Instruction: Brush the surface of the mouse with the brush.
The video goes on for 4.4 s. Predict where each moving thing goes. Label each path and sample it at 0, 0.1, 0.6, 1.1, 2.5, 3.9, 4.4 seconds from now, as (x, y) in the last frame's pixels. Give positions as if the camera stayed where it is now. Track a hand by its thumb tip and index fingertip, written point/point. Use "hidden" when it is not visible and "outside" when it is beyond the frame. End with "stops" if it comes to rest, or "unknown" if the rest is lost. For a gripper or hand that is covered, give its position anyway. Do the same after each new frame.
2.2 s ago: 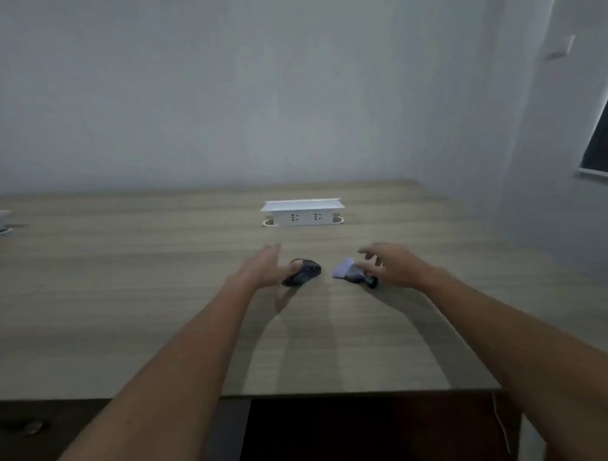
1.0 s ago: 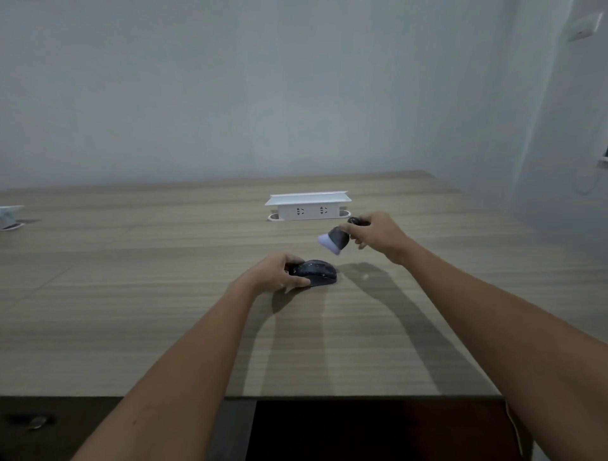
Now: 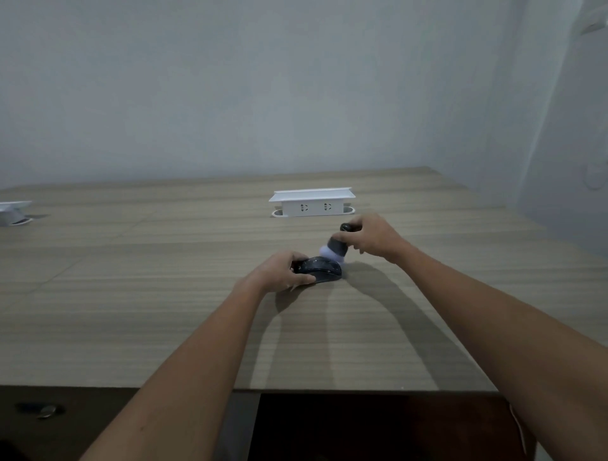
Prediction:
black-handled brush with pale bristles: (338, 245) (335, 250) (337, 244) (353, 251) (335, 246) (344, 246) (332, 246)
right hand: (339, 239)/(354, 247) (338, 243)/(353, 251) (339, 240)/(352, 246) (350, 245)/(368, 249) (338, 239)/(343, 245) (343, 241)/(351, 248) (331, 241)/(344, 245)

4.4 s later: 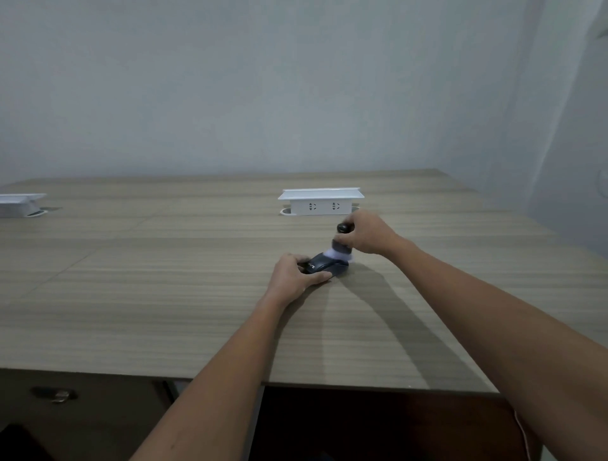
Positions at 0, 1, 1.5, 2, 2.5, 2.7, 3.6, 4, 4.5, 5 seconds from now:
black-handled brush with pale bristles: (341, 244) (340, 240) (341, 250) (353, 248) (345, 242) (345, 238) (358, 259) (353, 265) (355, 261) (365, 255)
left hand: (331, 277)/(322, 268) (331, 276)/(320, 270) (330, 277)/(319, 272) (332, 276)/(317, 270) (318, 254)/(316, 251) (321, 261)/(319, 250) (329, 266)/(332, 257) (327, 265)/(329, 254) stops
right hand: (340, 240)/(353, 244) (339, 235)/(353, 237) (345, 243)/(360, 249) (353, 243)/(366, 253) (350, 239)/(353, 246) (352, 235)/(354, 242) (363, 252)/(362, 255) (358, 260)/(358, 262) (357, 254)/(363, 260) (364, 250)/(371, 258)

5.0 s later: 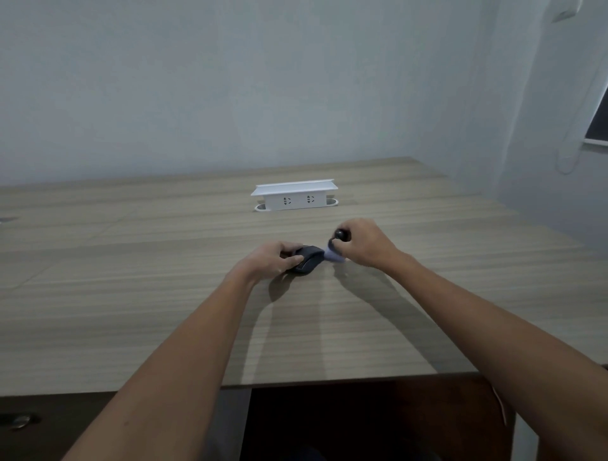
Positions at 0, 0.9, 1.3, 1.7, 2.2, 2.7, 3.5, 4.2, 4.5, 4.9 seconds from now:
black-handled brush with pale bristles: (337, 246) (338, 247) (328, 252) (320, 253) (334, 245) (328, 256) (329, 234) (348, 242) stops
left hand: (300, 260)/(301, 247) (297, 254)/(302, 247) (297, 256)/(302, 250) (297, 255)/(302, 248) (296, 255)/(302, 248) (296, 254)/(302, 247) (297, 260)/(299, 250) (305, 274)/(312, 249) (305, 267)/(313, 252) (303, 257)/(309, 253)
right hand: (336, 242)/(344, 249) (337, 243)/(345, 252) (330, 245)/(335, 255) (328, 245)/(329, 254) (336, 242)/(348, 251) (331, 249)/(337, 258) (334, 233)/(338, 245) (349, 238)/(360, 246) (349, 239)/(355, 246) (351, 236)/(351, 246)

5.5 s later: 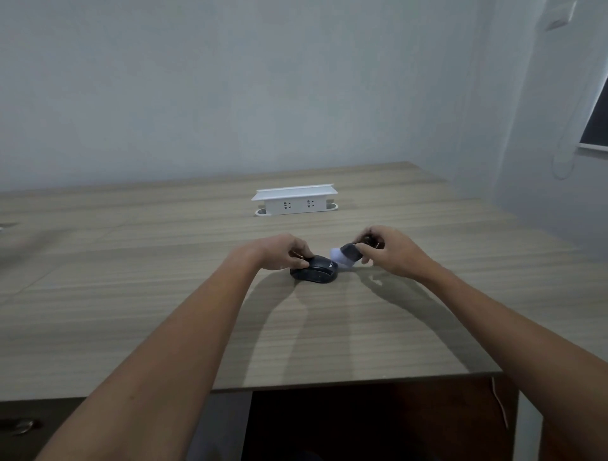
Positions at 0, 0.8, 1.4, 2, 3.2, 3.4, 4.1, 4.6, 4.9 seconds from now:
black-handled brush with pale bristles: (351, 252) (336, 257) (353, 256) (353, 257) (345, 263) (335, 270) (330, 274) (350, 256) (346, 260)
right hand: (360, 246)/(357, 246) (345, 249)/(342, 249) (356, 249)/(353, 249) (355, 252)/(353, 252) (342, 256)/(345, 260) (338, 260)/(338, 267) (333, 266)/(332, 270) (348, 249)/(347, 253) (346, 254)/(344, 258)

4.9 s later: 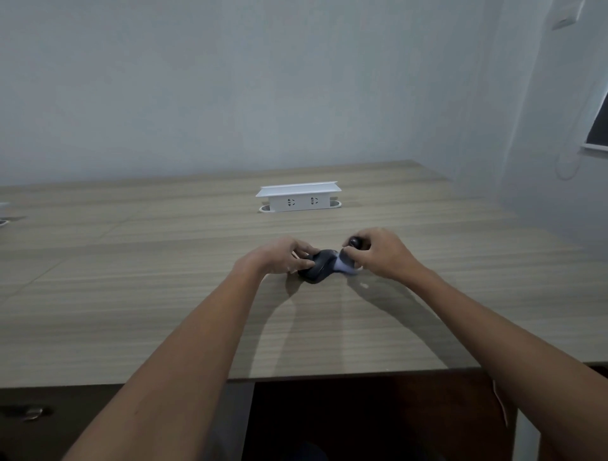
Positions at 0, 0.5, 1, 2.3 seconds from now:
black-handled brush with pale bristles: (350, 256) (340, 245) (361, 256) (361, 258)
left hand: (311, 263)/(320, 252) (308, 262)/(319, 256) (312, 279)/(323, 252) (309, 279)/(314, 256)
right hand: (349, 250)/(347, 254) (344, 242)/(343, 249) (366, 250)/(362, 253) (362, 255)/(362, 257)

